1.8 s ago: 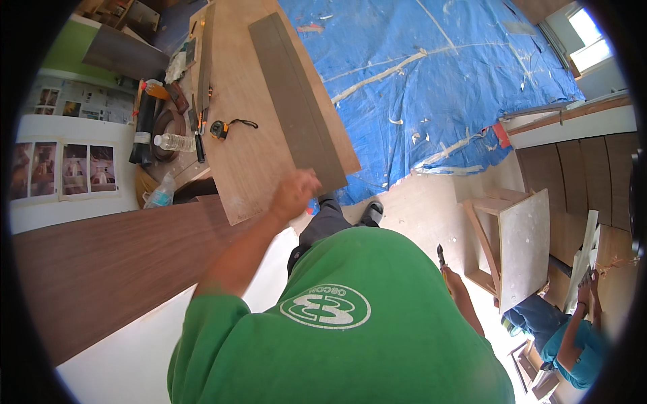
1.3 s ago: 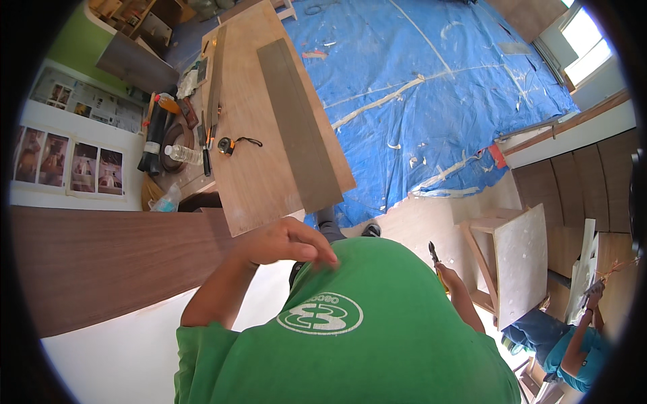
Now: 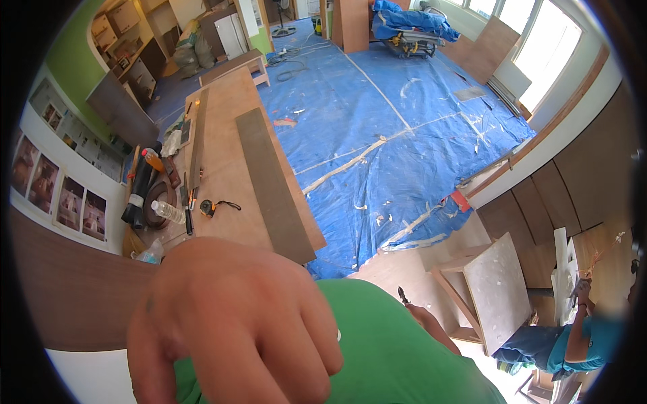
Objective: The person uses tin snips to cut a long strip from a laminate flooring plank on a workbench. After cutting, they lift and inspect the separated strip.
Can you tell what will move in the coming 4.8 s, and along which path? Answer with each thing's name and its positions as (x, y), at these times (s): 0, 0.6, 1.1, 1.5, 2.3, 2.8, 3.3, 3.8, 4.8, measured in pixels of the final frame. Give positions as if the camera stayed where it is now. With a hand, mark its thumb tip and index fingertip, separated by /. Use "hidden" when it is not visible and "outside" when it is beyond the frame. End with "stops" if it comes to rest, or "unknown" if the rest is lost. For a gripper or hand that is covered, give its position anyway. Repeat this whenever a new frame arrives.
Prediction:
yellow-handled tin snips: (407, 303) (417, 316) (411, 317) (406, 312) (406, 312) (407, 302) (408, 293) (403, 288) (391, 276)
long gray-brown laminate plank: (272, 186) (272, 186) (272, 186) (272, 186) (272, 186) (272, 186) (266, 188) (261, 193) (260, 184)
left hand: outside (183, 391)/(285, 398) (361, 286)/(363, 286) (332, 267)/(334, 267) unknown
right hand: (403, 306)/(405, 315) (408, 311)/(411, 320) (404, 308)/(410, 315) (401, 312)/(404, 320) (398, 321)/(409, 327) (405, 318)/(413, 324) (401, 307)/(408, 312) (398, 306)/(404, 313) (386, 285)/(392, 293)

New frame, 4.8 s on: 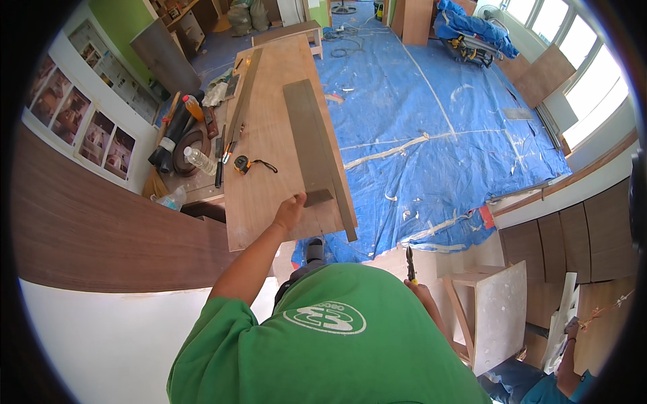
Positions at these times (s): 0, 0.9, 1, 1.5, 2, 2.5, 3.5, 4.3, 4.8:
yellow-handled tin snips: (411, 274) (381, 251) (373, 251) (371, 234) (369, 187) (366, 204) (341, 204) (346, 201) (346, 200)
long gray-brown laminate plank: (316, 148) (319, 163) (319, 167) (321, 162) (320, 148) (321, 155) (318, 160) stops
left hand: (307, 197)/(306, 209) (311, 215)/(310, 200) (312, 202)/(312, 188) (310, 183)/(313, 163) (316, 198)/(320, 168) (313, 189)/(316, 167) (312, 179)/(317, 167) stops
right hand: (405, 282)/(408, 291) (379, 259)/(376, 268) (368, 258)/(361, 266) (361, 249)/(354, 247) (360, 199)/(354, 198) (363, 213)/(352, 219) (342, 201)/(336, 222) (344, 202)/(343, 221) (345, 201)/(342, 219)

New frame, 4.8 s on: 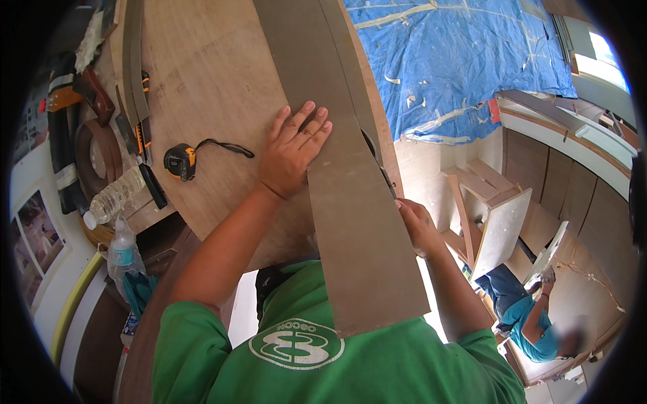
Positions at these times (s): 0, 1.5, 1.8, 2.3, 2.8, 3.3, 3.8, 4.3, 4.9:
yellow-handled tin snips: (388, 183) (380, 169) (379, 169) (379, 173) (380, 172) (380, 172) (378, 173) (378, 171) (378, 167)
long gray-brown laminate plank: (338, 141) (337, 131) (337, 132) (337, 133) (331, 132) (333, 132) hidden hidden (332, 130)
left hand: (315, 143)/(328, 123) (332, 158)/(327, 126) (332, 159)/(327, 127) (306, 151)/(328, 126) (310, 26)/(292, 0) (308, 30)/(290, 2) unknown
right hand: (394, 199)/(383, 213) (386, 190)/(371, 203) (385, 191)/(371, 203) (386, 189)/(373, 202) (387, 186)/(370, 200) (387, 188)/(371, 201) (385, 190)/(373, 205) (384, 188)/(372, 201) (383, 184)/(372, 198)

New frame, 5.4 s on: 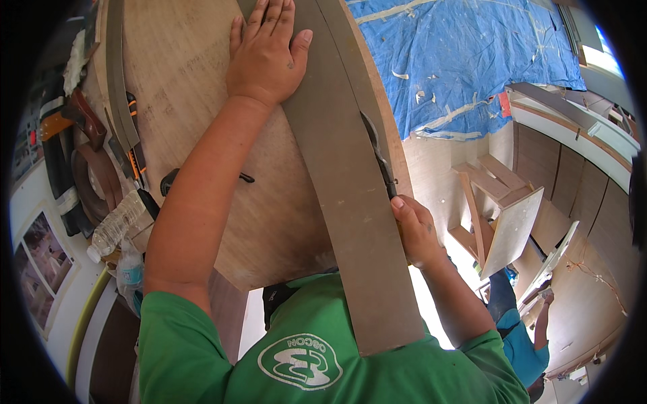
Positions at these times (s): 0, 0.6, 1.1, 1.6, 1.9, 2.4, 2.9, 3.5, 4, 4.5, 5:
yellow-handled tin snips: (388, 179) (388, 175) (387, 170) (385, 166) (385, 163) (384, 161) (384, 157) (383, 152) (383, 149) (381, 144) (379, 138)
right hand: (394, 200)/(382, 211) (395, 194)/(381, 208) (393, 189)/(380, 203) (393, 184)/(377, 196) (392, 183)/(377, 196) (392, 179)/(376, 192) (392, 175)/(376, 188) (390, 169)/(372, 184) (389, 164)/(372, 179) (390, 159)/(372, 177) (389, 153)/(370, 173)

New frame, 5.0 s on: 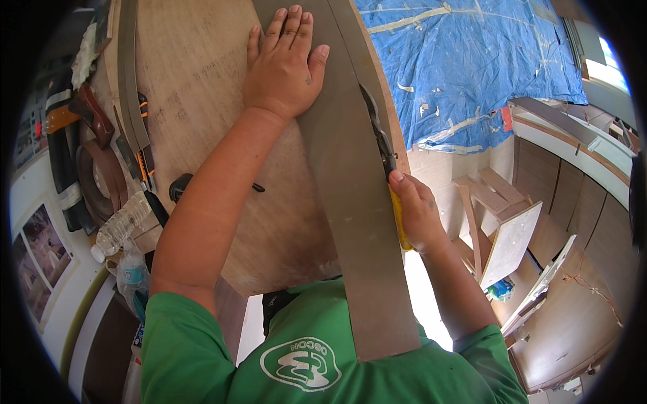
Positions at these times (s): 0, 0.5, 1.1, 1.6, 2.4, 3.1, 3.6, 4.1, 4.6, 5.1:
yellow-handled tin snips: (387, 155) (387, 151) (386, 146) (385, 142) (384, 137) (382, 129) (381, 125) (381, 120) (380, 114) (379, 111)
right hand: (396, 169)/(376, 188) (398, 163)/(376, 181) (396, 159)/(376, 177) (394, 155)/(375, 172) (394, 148)/(373, 165) (393, 139)/(373, 158) (391, 136)/(371, 153) (390, 130)/(372, 148) (390, 125)/(372, 144) (390, 119)/(370, 140)

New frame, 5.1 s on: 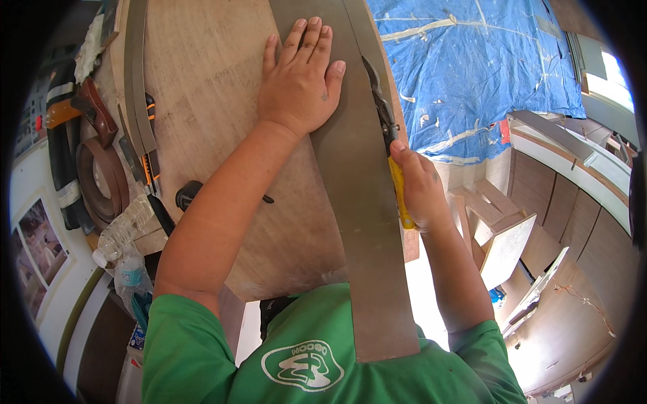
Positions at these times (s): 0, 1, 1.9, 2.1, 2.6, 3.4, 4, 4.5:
yellow-handled tin snips: (389, 130) (391, 132) (394, 160) (396, 161) (390, 165) (387, 198) (396, 193) (395, 193)
long gray-brown laminate plank: (358, 165) (367, 166) (332, 107) (343, 107) (320, 88) (324, 143) (327, 145) (329, 147)
right hand: (400, 139)/(378, 157) (405, 129)/(386, 146) (402, 147)/(393, 173) (402, 153)/(394, 178) (399, 160)/(390, 181) (396, 208)/(381, 221) (403, 203)/(390, 220) (403, 204)/(392, 224)

